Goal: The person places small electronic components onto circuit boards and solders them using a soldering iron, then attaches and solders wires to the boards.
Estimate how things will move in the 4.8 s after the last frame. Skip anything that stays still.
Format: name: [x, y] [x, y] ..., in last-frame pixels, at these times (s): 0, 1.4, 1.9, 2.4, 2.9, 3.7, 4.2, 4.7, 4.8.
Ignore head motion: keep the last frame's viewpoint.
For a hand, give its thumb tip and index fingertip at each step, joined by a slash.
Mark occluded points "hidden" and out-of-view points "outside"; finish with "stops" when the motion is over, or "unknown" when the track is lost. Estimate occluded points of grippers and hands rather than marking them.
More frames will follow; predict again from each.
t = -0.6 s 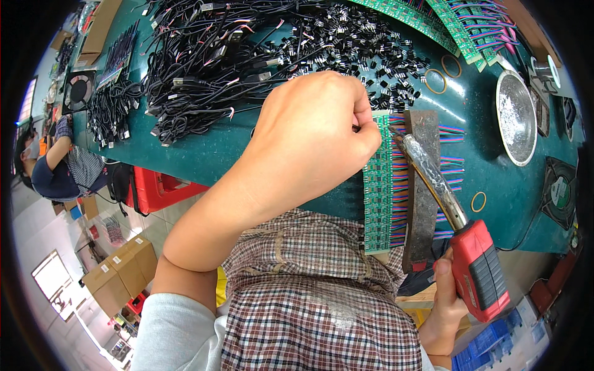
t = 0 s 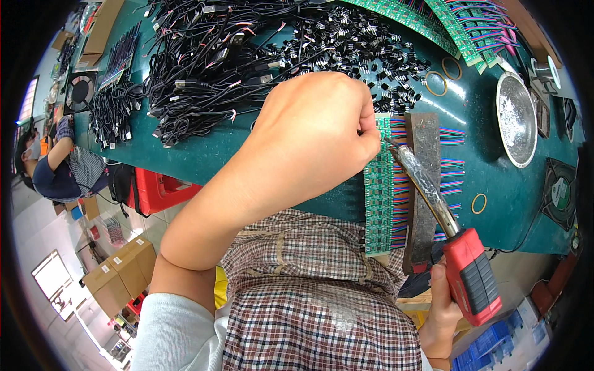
red soldering gun: [460, 252] [470, 252] [479, 243] [485, 248] [522, 229] [524, 169] [520, 170] [497, 239] [486, 249]
bundled black USB cable: hidden hidden hidden [222, 108] [272, 139] [366, 203] [366, 219] hidden hidden
left hand: [363, 131]/[352, 122] [364, 134]/[352, 126] [365, 153]/[363, 133] [222, 106]/[216, 100] [317, 126]/[304, 122] [398, 215]/[392, 207] [397, 219]/[392, 212] [369, 137]/[353, 128] [368, 138]/[354, 129]
right hand: [428, 268]/[440, 259] [438, 267]/[450, 255] [448, 263]/[464, 250] [455, 266]/[466, 256] [460, 251]/[493, 232] [439, 216]/[476, 173] [430, 224]/[471, 175] [444, 262]/[470, 237] [441, 269]/[463, 247]

